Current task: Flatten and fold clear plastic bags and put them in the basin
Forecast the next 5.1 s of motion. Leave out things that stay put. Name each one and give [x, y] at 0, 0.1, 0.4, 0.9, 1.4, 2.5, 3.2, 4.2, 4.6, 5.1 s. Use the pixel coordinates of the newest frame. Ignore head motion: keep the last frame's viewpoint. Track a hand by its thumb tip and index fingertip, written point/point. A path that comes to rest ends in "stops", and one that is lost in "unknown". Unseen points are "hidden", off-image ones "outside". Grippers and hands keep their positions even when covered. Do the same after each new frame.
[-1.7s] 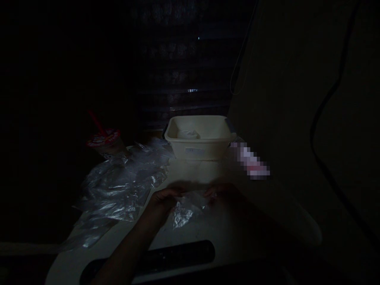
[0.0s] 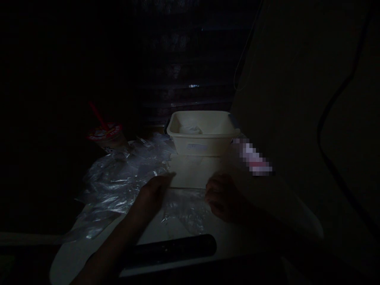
clear plastic bag: [187, 208] [187, 209] [192, 210] [189, 210] [192, 212] [186, 181] [193, 168] [195, 171] stops
left hand: [168, 187]/[174, 178] [165, 188]/[172, 175] [176, 205]/[185, 186] [182, 224]/[185, 199] [184, 222]/[185, 199] [171, 184]/[174, 177] [193, 169]/[191, 172] [195, 176]/[196, 162] [194, 182]/[197, 167] [194, 181]/[197, 167]
right hand: [211, 202]/[208, 202] [214, 206]/[209, 205] [215, 204]/[205, 194] [182, 223]/[181, 194] [199, 220]/[202, 194] [194, 183]/[199, 183] [199, 168]/[204, 175] [198, 172]/[195, 159] [192, 182]/[191, 165] [192, 181]/[191, 166]

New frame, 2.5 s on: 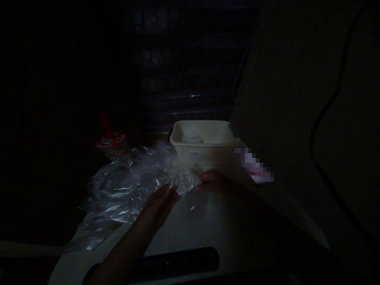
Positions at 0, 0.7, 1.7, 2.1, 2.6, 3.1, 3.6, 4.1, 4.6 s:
clear plastic bag: [189, 190] [195, 177] [197, 179] [195, 181] [195, 181] [198, 180] [196, 181] [195, 181] [193, 177]
left hand: [174, 192]/[177, 185] [196, 178]/[193, 180] [197, 184]/[198, 170] [196, 190]/[199, 175] [197, 189]/[199, 175] [187, 177]/[189, 168] [186, 173]/[187, 166] [191, 178]/[189, 174] unknown
right hand: [196, 191]/[201, 192] [201, 177]/[206, 184] [200, 180]/[197, 168] [194, 190]/[193, 174] [194, 190]/[193, 174] [209, 175]/[206, 173] [206, 174]/[205, 177] [202, 174]/[202, 173] [201, 176]/[200, 168]

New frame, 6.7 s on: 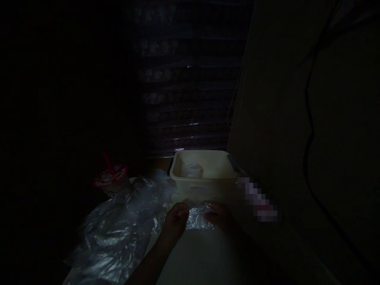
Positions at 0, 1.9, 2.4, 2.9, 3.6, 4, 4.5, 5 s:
clear plastic bag: [199, 217] [190, 167] [187, 169] [189, 169] stops
clear plastic bag: hidden [199, 204] [199, 204] [199, 204] [199, 204] [199, 204] [202, 213] [197, 211]
left hand: [188, 211]/[186, 214] [181, 202]/[177, 189] [182, 203]/[176, 189] [182, 203]/[176, 189] [172, 204]/[172, 193] [175, 205]/[174, 194] [190, 226]/[178, 192] [185, 210]/[192, 206]
right hand: [205, 216]/[202, 211] [190, 160]/[191, 158] [188, 178]/[182, 167] unknown

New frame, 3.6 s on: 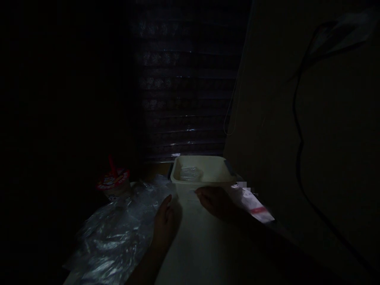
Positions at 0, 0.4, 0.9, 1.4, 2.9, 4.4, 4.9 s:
clear plastic bag: [199, 211] [199, 211] [203, 215] [199, 213] [188, 222] [208, 212] [203, 219]
left hand: [173, 207]/[173, 196] [176, 208]/[175, 197] [192, 227]/[180, 195] [187, 213]/[193, 209] [181, 205]/[183, 210] [181, 211]/[182, 211] [175, 210]/[175, 210]
right hand: [200, 194]/[195, 194] [203, 206]/[201, 212] [209, 201]/[209, 208] [202, 203]/[201, 207] [199, 223]/[194, 204] [223, 186]/[219, 189] [225, 186]/[222, 189]

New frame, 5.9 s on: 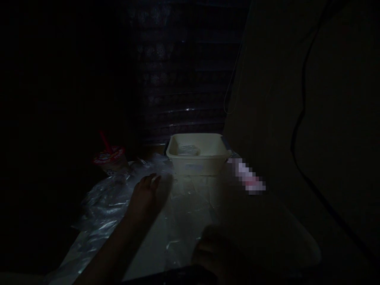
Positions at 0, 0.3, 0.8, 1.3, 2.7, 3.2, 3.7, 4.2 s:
clear plastic bag: [190, 215] [189, 214] [190, 215] [189, 215] [188, 222] [189, 222] [190, 222] [192, 224]
left hand: [156, 193]/[162, 179] [197, 245]/[195, 216] [198, 255]/[193, 222] [196, 259]/[198, 227] [228, 280]/[232, 257] outside/[235, 264] outside/[237, 265] outside/[241, 266]
right hand: [200, 282]/[195, 263] [211, 251]/[203, 223] [233, 213]/[229, 202] unknown

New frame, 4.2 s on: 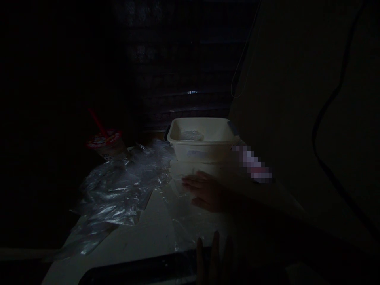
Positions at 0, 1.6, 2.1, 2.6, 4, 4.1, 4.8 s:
left hand: [242, 268]/[241, 251] [227, 272]/[232, 252] unknown
right hand: [191, 201]/[183, 185] [222, 180]/[217, 176] [209, 182]/[204, 181] [208, 179]/[207, 185] [208, 185]/[208, 189] [208, 185]/[207, 189] [217, 202]/[216, 182]

